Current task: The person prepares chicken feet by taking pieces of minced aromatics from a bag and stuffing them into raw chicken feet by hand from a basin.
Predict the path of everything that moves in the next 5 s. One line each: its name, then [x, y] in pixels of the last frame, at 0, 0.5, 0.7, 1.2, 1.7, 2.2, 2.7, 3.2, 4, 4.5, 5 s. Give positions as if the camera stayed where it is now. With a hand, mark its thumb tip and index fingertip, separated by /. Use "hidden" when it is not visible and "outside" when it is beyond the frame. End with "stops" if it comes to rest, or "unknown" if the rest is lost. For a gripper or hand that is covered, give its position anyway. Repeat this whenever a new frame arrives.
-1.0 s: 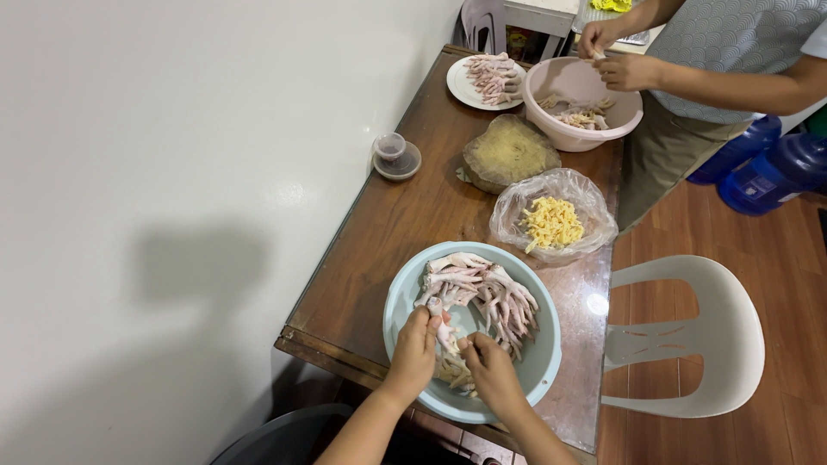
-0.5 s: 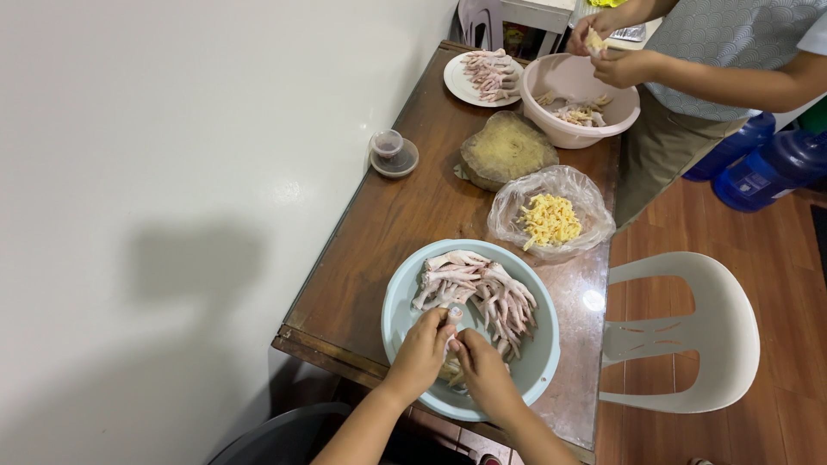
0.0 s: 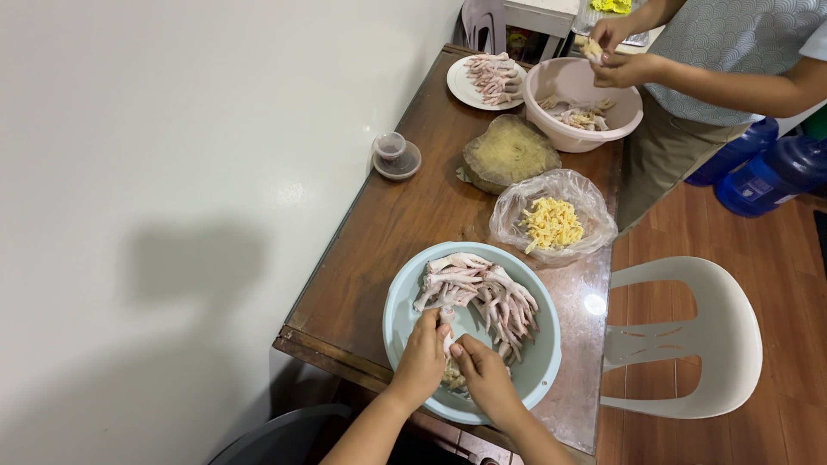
raw chicken foot: [447, 336] [447, 335] [446, 335] [446, 334] [454, 333] [449, 332] [450, 329] [437, 313] [451, 336] stops
left hand: [446, 325]/[446, 313] [444, 323]/[444, 314] [443, 323]/[444, 315] [442, 314]/[445, 309] [455, 322]/[451, 317] [451, 315]/[450, 314] [454, 315]/[450, 315] [438, 302]/[439, 303] [458, 321]/[455, 320] [454, 317]/[450, 316] [452, 316]/[448, 310]
right hand: [453, 348]/[461, 361] [453, 350]/[454, 365] [451, 350]/[462, 367] [458, 350]/[468, 352] [457, 356]/[464, 347] [458, 358]/[461, 343] [466, 352]/[462, 343] [461, 350]/[458, 341] [468, 347]/[468, 339] [468, 351]/[464, 339] [474, 344]/[472, 337]

